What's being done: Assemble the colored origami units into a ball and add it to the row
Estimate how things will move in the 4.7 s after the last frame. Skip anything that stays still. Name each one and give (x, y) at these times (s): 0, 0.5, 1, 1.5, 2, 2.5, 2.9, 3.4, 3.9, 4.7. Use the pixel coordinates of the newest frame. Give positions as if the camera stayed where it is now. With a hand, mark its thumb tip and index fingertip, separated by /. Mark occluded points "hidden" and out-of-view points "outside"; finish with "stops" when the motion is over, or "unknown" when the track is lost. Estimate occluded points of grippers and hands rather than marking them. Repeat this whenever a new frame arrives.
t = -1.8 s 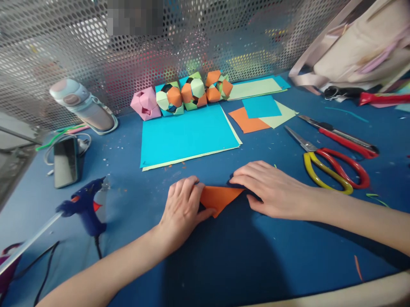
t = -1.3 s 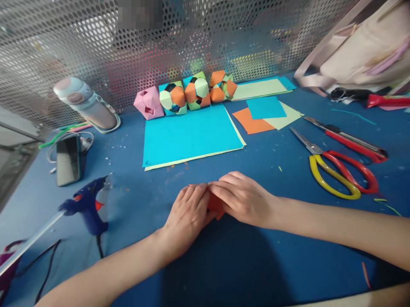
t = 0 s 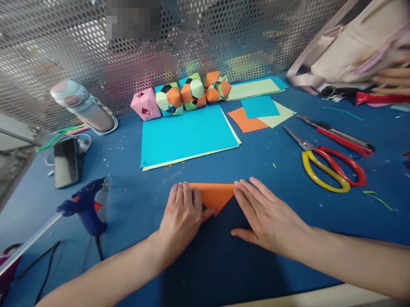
orange origami paper: (215, 195) (216, 195) (214, 196) (212, 196) (198, 175) (204, 185) (204, 185) (206, 189) (208, 192) (207, 188)
left hand: (213, 208)/(196, 188) (215, 208)/(205, 185) (208, 203)/(196, 186) (222, 228)/(211, 180) (191, 179)/(192, 192) (194, 175)/(200, 171) (195, 177)/(200, 170) (203, 185)/(203, 175) (207, 188)/(204, 178) (200, 185)/(202, 171)
right hand: (228, 227)/(233, 189) (227, 206)/(226, 182) (232, 200)/(223, 187) (223, 177)/(213, 180) (215, 152)/(211, 155) (212, 178)/(205, 156) (207, 175)/(207, 170) (209, 180)/(208, 176) (205, 180)/(210, 187) (209, 174)/(211, 178)

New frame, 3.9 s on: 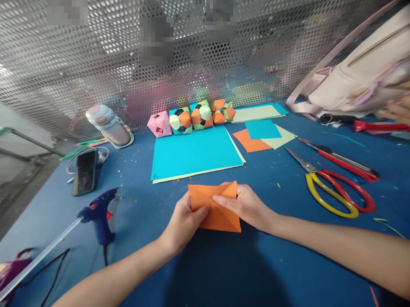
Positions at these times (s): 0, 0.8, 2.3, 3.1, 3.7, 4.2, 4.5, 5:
orange origami paper: (215, 207) (214, 204) (212, 203) (212, 205) (211, 205) (211, 204) (213, 206) (219, 216)
left hand: (214, 203)/(211, 193) (208, 200)/(209, 187) (209, 200)/(204, 187) (210, 201)/(203, 190) (210, 200)/(204, 189) (208, 200)/(202, 191) (202, 196)/(204, 192) (209, 202)/(219, 204)
right hand: (213, 196)/(217, 203) (216, 190)/(218, 195) (222, 185)/(236, 198) (218, 190)/(224, 199) (215, 191)/(217, 195) (222, 184)/(224, 193) (220, 185)/(220, 192) (216, 193)/(218, 195)

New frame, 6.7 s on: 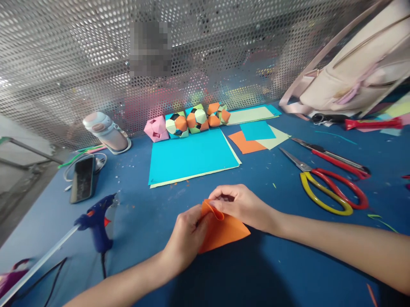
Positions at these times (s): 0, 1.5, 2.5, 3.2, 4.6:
orange origami paper: (220, 227) (211, 227) (211, 222) (211, 227) (212, 227)
left hand: (211, 212)/(217, 223) (201, 202)/(202, 208) (204, 206)/(207, 206) (200, 214)/(207, 213) (200, 216)/(210, 214)
right hand: (209, 203)/(210, 208) (211, 205)/(216, 215) (215, 203)/(209, 210) (219, 212)/(209, 218) (216, 208)/(212, 214)

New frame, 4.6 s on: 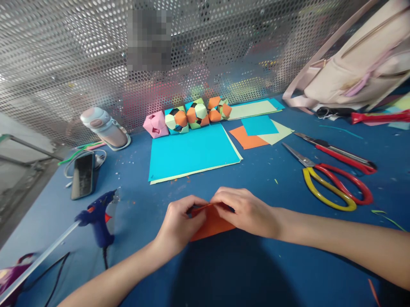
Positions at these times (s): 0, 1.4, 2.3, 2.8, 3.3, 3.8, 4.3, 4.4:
orange origami paper: (212, 223) (212, 223) (215, 225) (212, 210) stops
left hand: (200, 212)/(210, 210) (203, 208)/(211, 213) (207, 212)/(208, 215) (205, 198)/(199, 205) (203, 200)/(197, 208) (202, 201)/(197, 205) (201, 200)/(200, 199) (202, 201)/(206, 198)
right hand: (216, 204)/(212, 210) (214, 204)/(210, 212) (216, 204)/(221, 215) (215, 197)/(214, 196) (215, 198)/(217, 202) (218, 199)/(210, 203) stops

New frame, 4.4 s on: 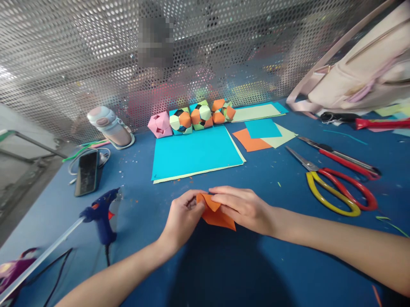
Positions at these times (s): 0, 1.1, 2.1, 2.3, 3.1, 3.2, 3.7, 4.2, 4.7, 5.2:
left hand: (206, 201)/(210, 198) (208, 201)/(207, 210) (205, 200)/(211, 203) (205, 200)/(212, 205) (206, 201)/(214, 201) (206, 202)/(215, 200) (211, 202)/(217, 203) (209, 199)/(214, 199) stops
right hand: (220, 204)/(211, 202) (218, 200)/(208, 196) (225, 172)/(207, 190) (212, 194)/(208, 199) (212, 200)/(213, 207) (212, 200)/(213, 207) (213, 200)/(216, 208) (216, 194)/(214, 202) (216, 193)/(212, 198) (214, 198)/(219, 209)

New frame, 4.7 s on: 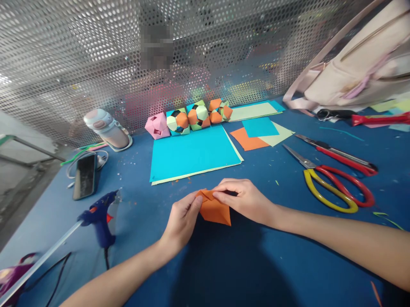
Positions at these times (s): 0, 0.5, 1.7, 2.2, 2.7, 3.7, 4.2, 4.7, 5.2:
orange origami paper: (215, 208) (213, 216) (210, 216) (212, 220) (213, 214) (207, 214) (210, 222) (213, 223) (214, 227)
left hand: (203, 195)/(213, 196) (204, 196)/(211, 196) (202, 201)/(213, 198) (203, 200)/(214, 201) (204, 199)/(213, 197) (200, 206)/(208, 189) (205, 208)/(215, 198) (208, 211)/(216, 208) (211, 213)/(213, 213)
right hand: (214, 193)/(210, 198) (212, 199)/(217, 209) (208, 202)/(224, 209) (208, 201)/(225, 212) (207, 202)/(223, 208) (214, 214)/(204, 189) (222, 211)/(206, 198) (221, 206)/(208, 194) (223, 209)/(206, 198)

